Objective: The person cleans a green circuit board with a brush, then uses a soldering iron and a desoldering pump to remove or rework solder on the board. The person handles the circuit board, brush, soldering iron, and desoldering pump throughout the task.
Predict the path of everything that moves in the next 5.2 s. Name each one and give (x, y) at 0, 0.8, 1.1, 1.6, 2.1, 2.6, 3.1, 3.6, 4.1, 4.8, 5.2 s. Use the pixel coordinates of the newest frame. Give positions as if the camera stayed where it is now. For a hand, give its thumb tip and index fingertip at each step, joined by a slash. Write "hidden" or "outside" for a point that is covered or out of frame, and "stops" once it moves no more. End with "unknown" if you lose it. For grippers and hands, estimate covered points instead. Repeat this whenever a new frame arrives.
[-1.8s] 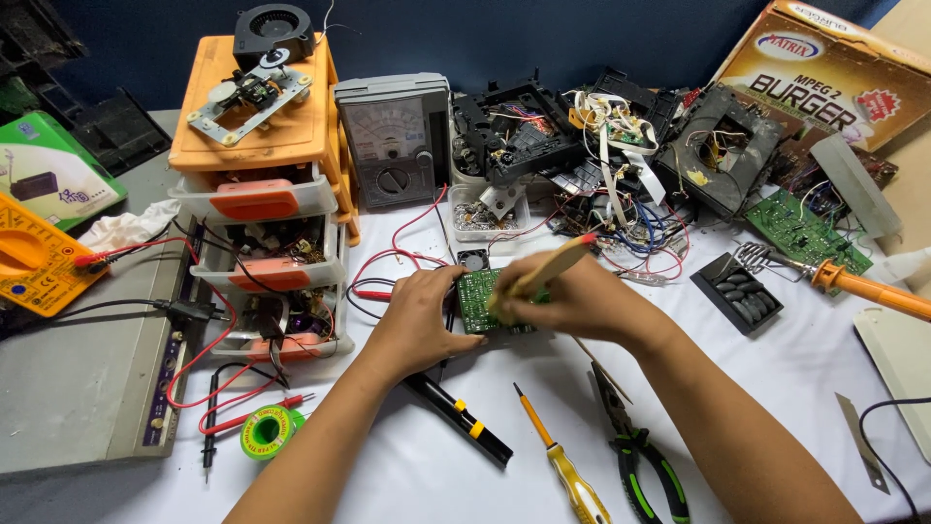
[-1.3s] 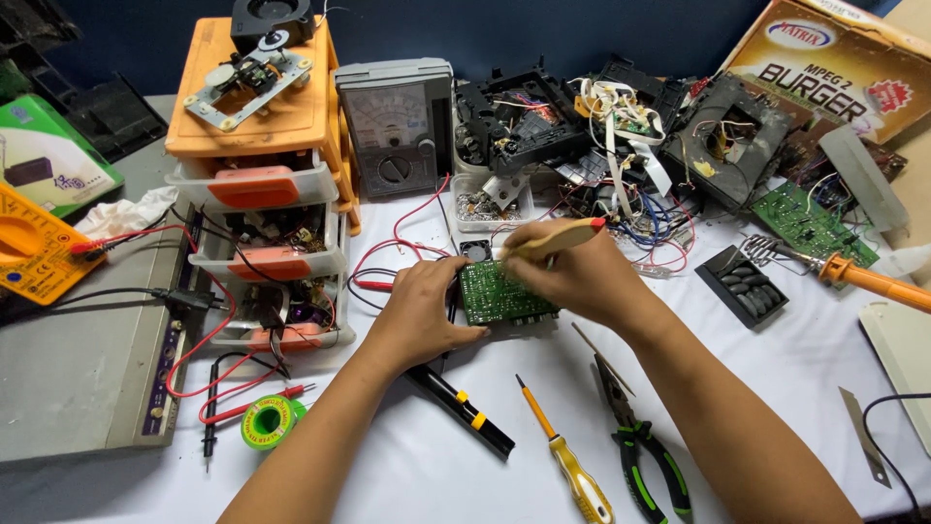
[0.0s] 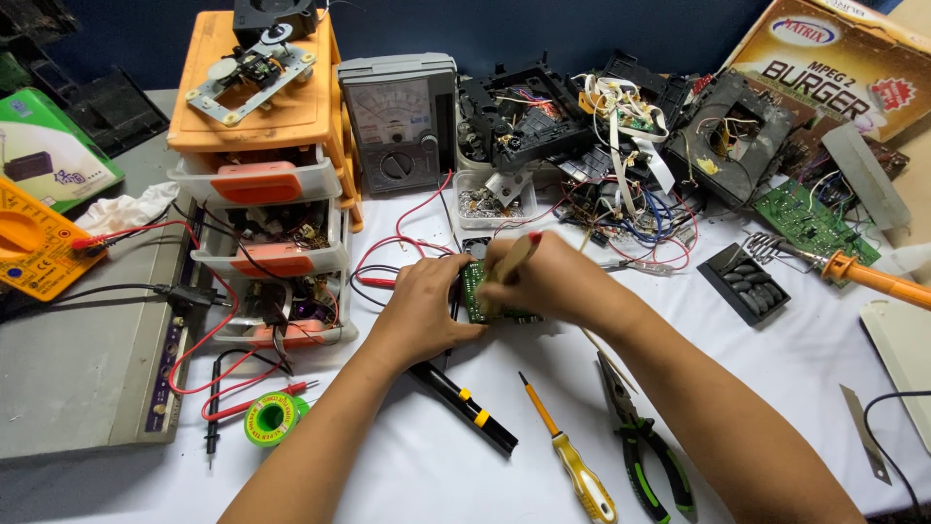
wooden-handled brush: (509, 266) (526, 266) (524, 249) (537, 248) (530, 250) (538, 243) (560, 241) (583, 237) (664, 250) (670, 341) (682, 348)
right hand: (484, 295)/(492, 279) (474, 292)/(482, 274) (485, 249)/(497, 241) (492, 246)/(503, 235) (482, 253)/(493, 238) (494, 247)/(507, 237) (501, 250)/(512, 238) (538, 237)/(551, 227) (594, 241)/(614, 237) (657, 344)/(677, 348) (698, 346)/(705, 344)

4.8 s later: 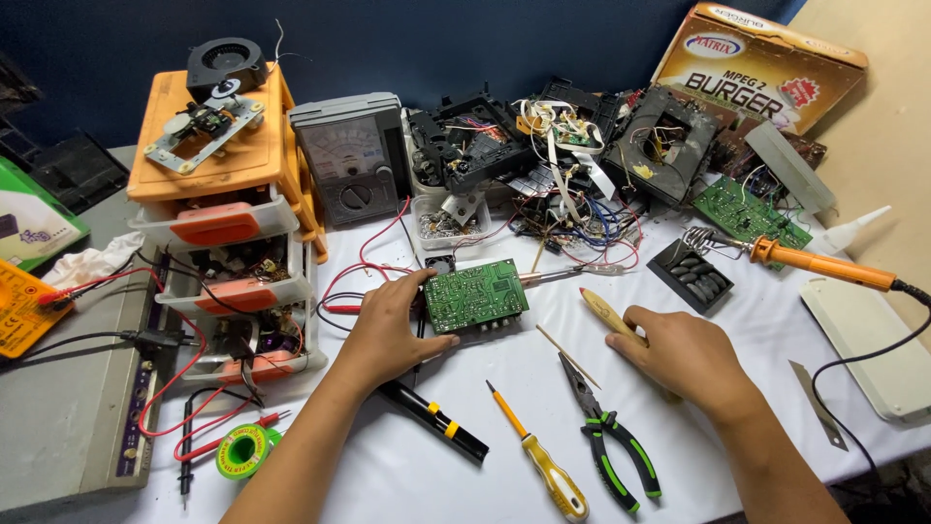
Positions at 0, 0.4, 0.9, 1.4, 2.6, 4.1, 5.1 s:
black and yellow desoldering pump: (432, 418) (432, 418) (432, 418) (432, 418) (410, 130) (409, 149) (375, 156)
left hand: (454, 343)/(436, 273) (457, 345)/(431, 263) (458, 344)/(435, 261) (454, 326)/(447, 287) (438, 132)/(430, 124) (435, 155)/(433, 151) (398, 160)/(391, 140)
right hand: (613, 340)/(634, 342) (646, 337)/(653, 334) (532, 446)/(535, 426) (581, 392)/(579, 378) (630, 371)/(628, 352) (623, 370)/(619, 351) (746, 333)/(776, 320)

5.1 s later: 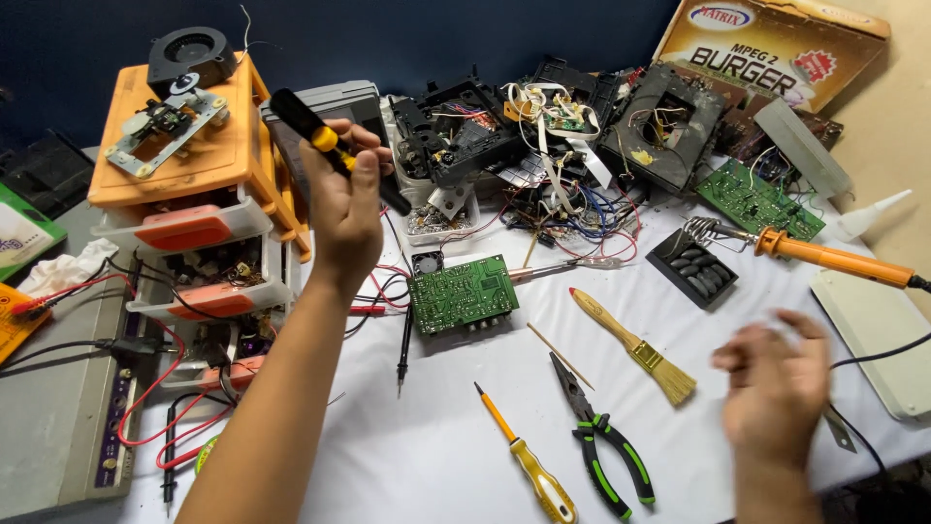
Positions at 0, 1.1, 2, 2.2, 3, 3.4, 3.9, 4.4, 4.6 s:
black and yellow desoldering pump: (339, 153) (323, 244) (330, 280) (332, 282) (346, 287) stops
orange soldering iron: (800, 250) (844, 207) (569, 267) (557, 276) (552, 284) stops
left hand: (367, 156)/(357, 134) (323, 251)/(335, 219) (333, 294)/(345, 265) (336, 298)/(349, 267) (356, 301)/(369, 271) (360, 299)/(371, 271) stops
right hand: (749, 331)/(781, 317) (899, 263)/(859, 263) (571, 262)/(567, 257) (556, 273)/(552, 268) (547, 283)/(546, 275) stops

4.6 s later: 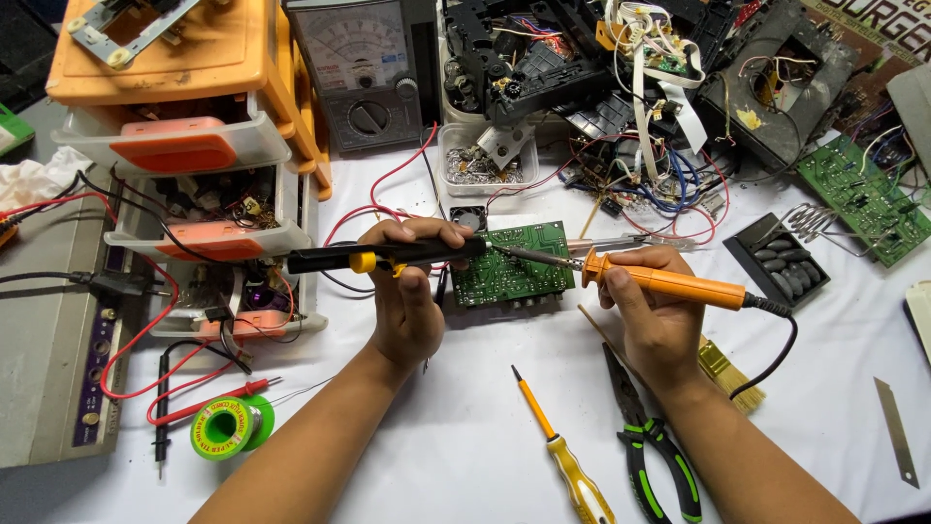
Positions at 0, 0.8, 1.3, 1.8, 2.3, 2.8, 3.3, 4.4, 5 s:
black and yellow desoldering pump: (388, 255) (368, 229) (401, 106) (435, 42) (428, 84) (424, 82) (350, 133) (404, 222) (409, 222)
orange soldering iron: (633, 277) (646, 275) (663, 268) (677, 264) (675, 265) (674, 265) (648, 256) (639, 278) (633, 276)
left hand: (399, 277)/(418, 239) (382, 243)/(366, 188) (275, 77)/(419, 115) (414, 17)/(446, 2) (360, 35)/(440, 94) (406, 61)/(441, 86) (359, 139)/(352, 94) (411, 251)/(434, 209) (418, 249)/(439, 212)
right hand: (614, 270)/(611, 261) (629, 264)/(624, 256) (645, 260)/(644, 254) (661, 258)/(658, 252) (658, 259)/(658, 253) (660, 255)/(655, 246) (640, 242)/(632, 237) (623, 267)/(618, 264) (621, 267)/(613, 263)

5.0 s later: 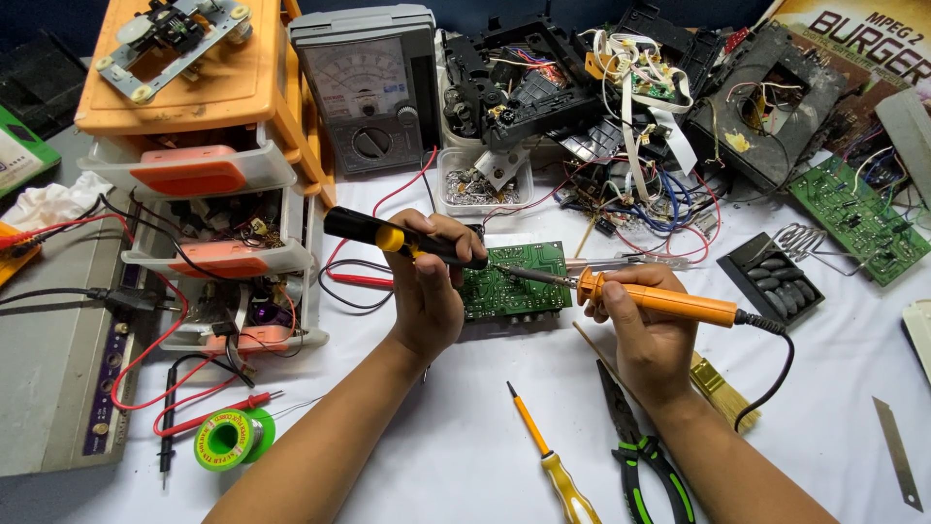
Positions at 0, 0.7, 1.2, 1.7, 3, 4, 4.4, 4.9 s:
black and yellow desoldering pump: (407, 240) (414, 242) (424, 246) (359, 182) (414, 117) (357, 197) (398, 283) (364, 255)
orange soldering iron: (627, 293) (627, 296) (627, 297) (640, 291) (659, 294) (651, 276) (634, 268) (643, 262)
left hand: (415, 266)/(437, 231) (426, 263)/(444, 232) (432, 262)/(449, 235) (373, 189)/(375, 150) (357, 86)/(424, 143) (331, 196)/(357, 171) (360, 264)/(388, 261) (350, 258)/(372, 231)
right hand: (614, 284)/(607, 280) (617, 282)/(607, 279) (617, 283)/(607, 279) (634, 276)/(621, 274) (647, 280)/(641, 283) (652, 257)/(640, 262) (640, 254)/(620, 252) (654, 251)/(631, 245)

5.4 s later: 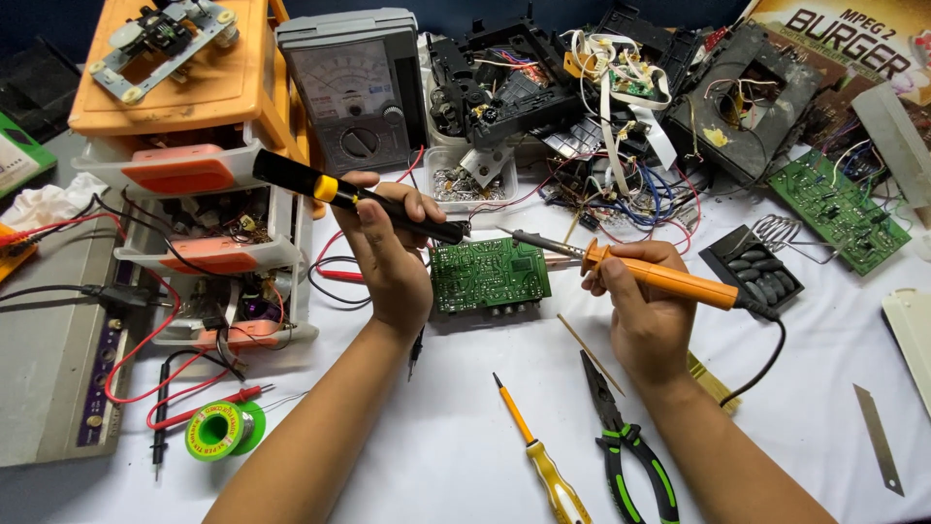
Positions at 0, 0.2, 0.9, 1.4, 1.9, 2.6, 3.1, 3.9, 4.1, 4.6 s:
black and yellow desoldering pump: (361, 201) (359, 210) (383, 230) (386, 239) (390, 240) (392, 238) (388, 238) (393, 238) (393, 235) (363, 131)
orange soldering iron: (627, 269) (626, 279) (618, 286) (614, 288) (611, 286) (611, 285) (611, 286) (610, 285) (610, 286) (624, 279)
left hand: (356, 205)/(377, 176) (358, 222)/(384, 194) (379, 256)/(406, 218) (389, 260)/(411, 225) (392, 261)/(417, 229) (393, 258)/(418, 228) (387, 258)/(415, 227) (395, 255)/(420, 229) (389, 248)/(413, 223) (374, 132)/(378, 120)
right hand: (611, 258)/(611, 249) (607, 267)/(608, 261) (603, 276)/(603, 271) (598, 277)/(598, 274) (595, 278)/(596, 273) (596, 276)/(596, 272) (595, 275)/(594, 271) (595, 276)/(593, 271) (595, 275)/(594, 271) (610, 269)/(608, 267)

